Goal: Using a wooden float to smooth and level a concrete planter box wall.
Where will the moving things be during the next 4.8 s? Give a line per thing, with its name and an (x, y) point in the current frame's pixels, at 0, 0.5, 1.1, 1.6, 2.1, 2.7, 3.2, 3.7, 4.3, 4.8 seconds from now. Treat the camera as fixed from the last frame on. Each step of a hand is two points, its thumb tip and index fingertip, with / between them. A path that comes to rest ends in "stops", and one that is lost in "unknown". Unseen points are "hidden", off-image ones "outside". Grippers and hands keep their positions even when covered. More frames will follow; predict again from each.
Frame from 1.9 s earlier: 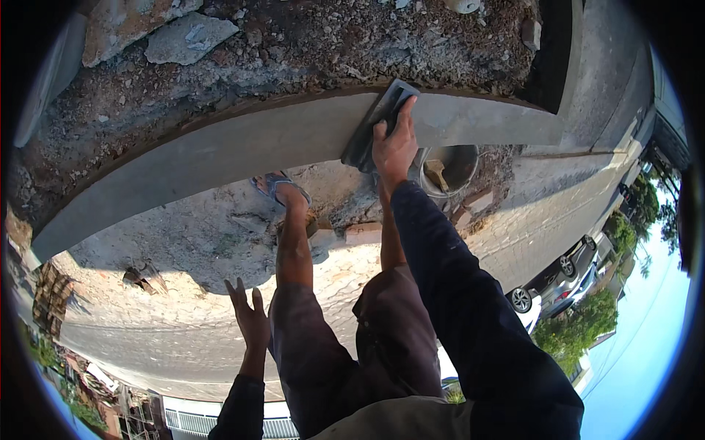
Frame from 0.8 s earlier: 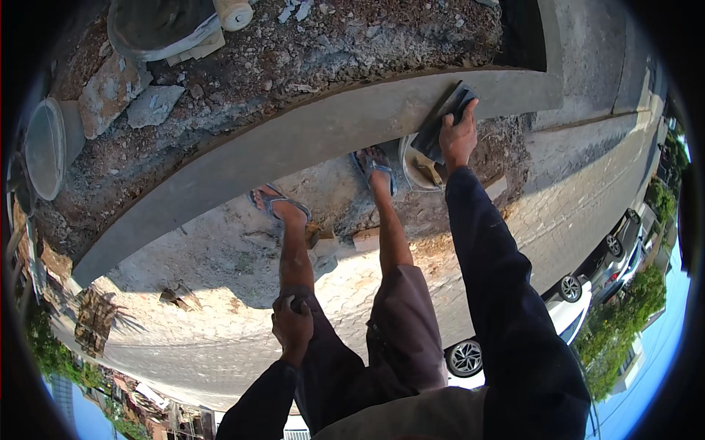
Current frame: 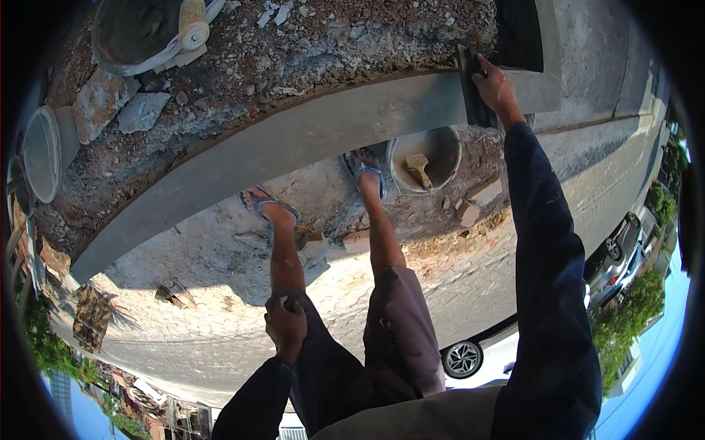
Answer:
dark rectangular hand float: (476, 88) (404, 80) (454, 69) (289, 124) (313, 105) (154, 180) (204, 190) (189, 229) (206, 181) (227, 131)
left hand: (298, 303)/(285, 296) (305, 302)/(292, 296) (302, 303)/(291, 296) (293, 303)/(285, 295) (282, 305)/(276, 297) stops
right hand: (476, 74)/(481, 56) (376, 75)/(392, 74) (430, 64)/(439, 65) (260, 119)/(265, 115) (290, 99)/(303, 100) (140, 182)/(138, 163) (211, 191)/(193, 161) (201, 223)/(178, 205) (204, 200)/(197, 171) (212, 131)/(213, 120)

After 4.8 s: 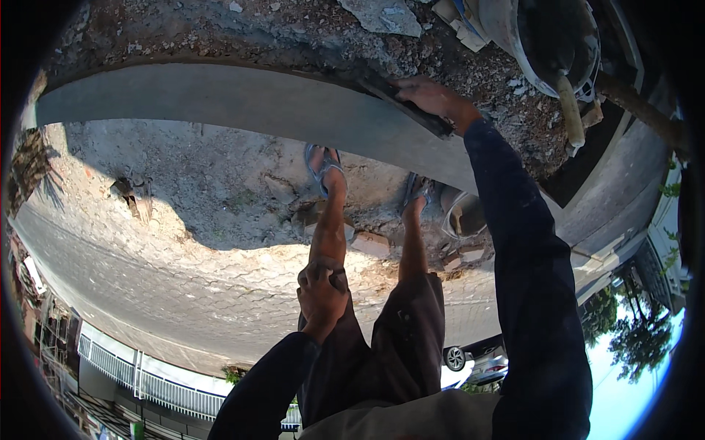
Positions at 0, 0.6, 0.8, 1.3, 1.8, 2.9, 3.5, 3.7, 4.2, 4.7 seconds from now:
dark rectangular hand float: (408, 106) (391, 106) (457, 136) (471, 146) (480, 171) (466, 134) (528, 189) (462, 183) (422, 178) (361, 151)
left hand: (340, 279)/(331, 268) (336, 281)/(328, 269) (334, 283)/(326, 270) (339, 282)/(332, 271) (342, 284)/(332, 274) (342, 284)/(333, 274) (355, 281)/(345, 271) (357, 279)/(346, 269) (352, 280)/(340, 271) (344, 279)/(335, 267)
right hand: (401, 94)/(393, 80) (388, 97)/(381, 82) (453, 128)/(445, 116) (471, 141)/(464, 129) (479, 169)/(503, 168) (480, 132)/(473, 118) (530, 187)/(547, 185) (460, 192)/(478, 171) (424, 185)/(445, 160) (369, 161)/(385, 131)

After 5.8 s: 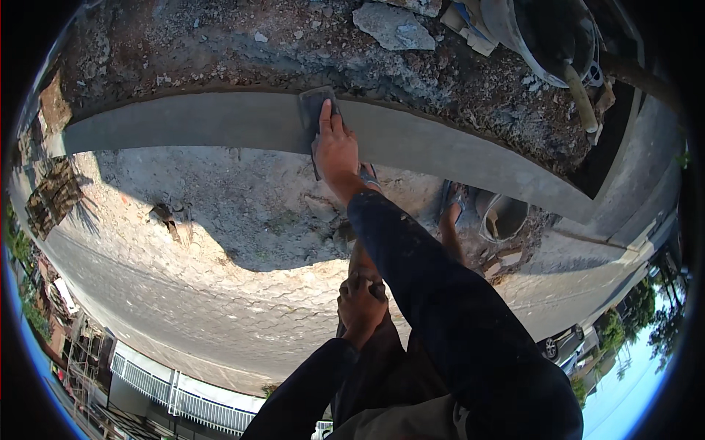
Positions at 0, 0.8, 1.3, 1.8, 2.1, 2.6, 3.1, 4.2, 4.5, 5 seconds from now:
dark rectangular hand float: (321, 126) (453, 221) (493, 169) (389, 102) (481, 136) (320, 88) (424, 111) (188, 85) (298, 74) (161, 98)
left hand: (377, 291)/(368, 281) (389, 288)/(375, 279) (374, 298)/(360, 288) (359, 295)/(348, 288) (363, 295)/(352, 289) (356, 292)/(346, 287) (340, 289)/(333, 284) (298, 276)/(298, 272) (268, 266)/(269, 261) (141, 126)/(114, 131)
right hand: (319, 139)/(327, 105) (453, 217)/(466, 188) (499, 166)/(493, 146) (387, 98)/(374, 86) (476, 132)/(463, 118) (321, 85)/(310, 75) (408, 102)/(393, 88) (182, 83)/(187, 71) (277, 74)/(282, 64) (165, 84)/(165, 76)

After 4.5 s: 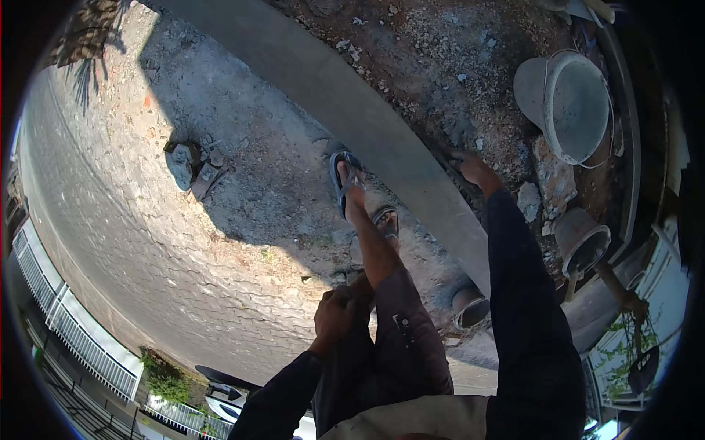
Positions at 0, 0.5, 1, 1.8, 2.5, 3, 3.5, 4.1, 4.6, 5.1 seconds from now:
dark rectangular hand float: (454, 170) (340, 72) (323, 44) (312, 50) (346, 58) outside outside outside (229, 33) (254, 51)
left hand: (351, 303)/(344, 296) (300, 76)/(251, 41) (273, 73)/(236, 32) (279, 76)/(239, 34) (270, 69)/(233, 35) (199, 16)/outside (201, 17)/outside (198, 19)/outside (155, 158)/(151, 128) (169, 191)/(173, 173)
right hand: (443, 157)/(443, 147) (366, 69)/(362, 56) (328, 42)/(326, 33) (322, 43)/(317, 36) (322, 49)/(321, 43) outside outside outside (229, 45)/(220, 18) (252, 60)/(246, 36)

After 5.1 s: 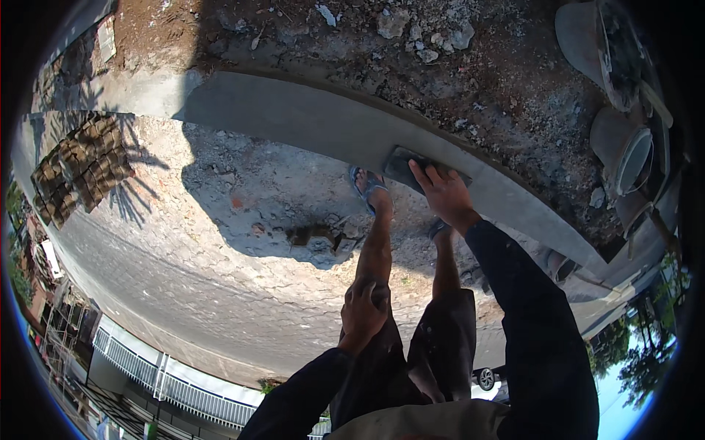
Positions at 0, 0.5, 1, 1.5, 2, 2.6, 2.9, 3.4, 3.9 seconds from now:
dark rectangular hand float: (423, 173) (447, 180) (468, 182) (469, 171) (464, 160) (469, 142) (516, 178) (487, 174) (511, 182)
left hand: (384, 301)/(373, 283) (381, 300)/(373, 286) (383, 301)/(377, 288) (388, 303)/(382, 290) (393, 303)/(387, 291) (400, 303)/(393, 293) stops
right hand: (422, 179)/(406, 156) (445, 187)/(432, 164) (468, 191)/(457, 168) (472, 183)/(463, 160) (468, 172)/(462, 150) (477, 142)/(462, 122) (520, 179)/(509, 164) (490, 187)/(487, 166) (510, 195)/(513, 175)

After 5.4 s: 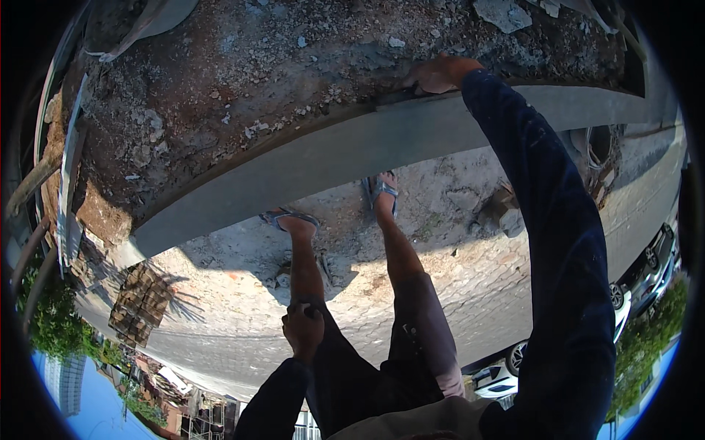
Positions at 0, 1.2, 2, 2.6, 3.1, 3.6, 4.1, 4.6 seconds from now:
dark rectangular hand float: (410, 95) (532, 319) (460, 348) (497, 335) (511, 334) (514, 328) (564, 315) (584, 284)
left hand: (315, 312)/(307, 305) (301, 362)/(284, 329) (238, 353)/(234, 335) (338, 354)/(317, 327) (354, 360)/(327, 336) (417, 312)/(392, 285) (575, 239)/(537, 187) (470, 265)/(446, 256)
right hand: (420, 87)/(403, 84) (540, 321)/(554, 299) (463, 349)/(471, 339) (500, 335)/(506, 325) (513, 336)/(520, 324) (513, 336)/(514, 326) (569, 313)/(575, 302) (588, 286)/(589, 277)

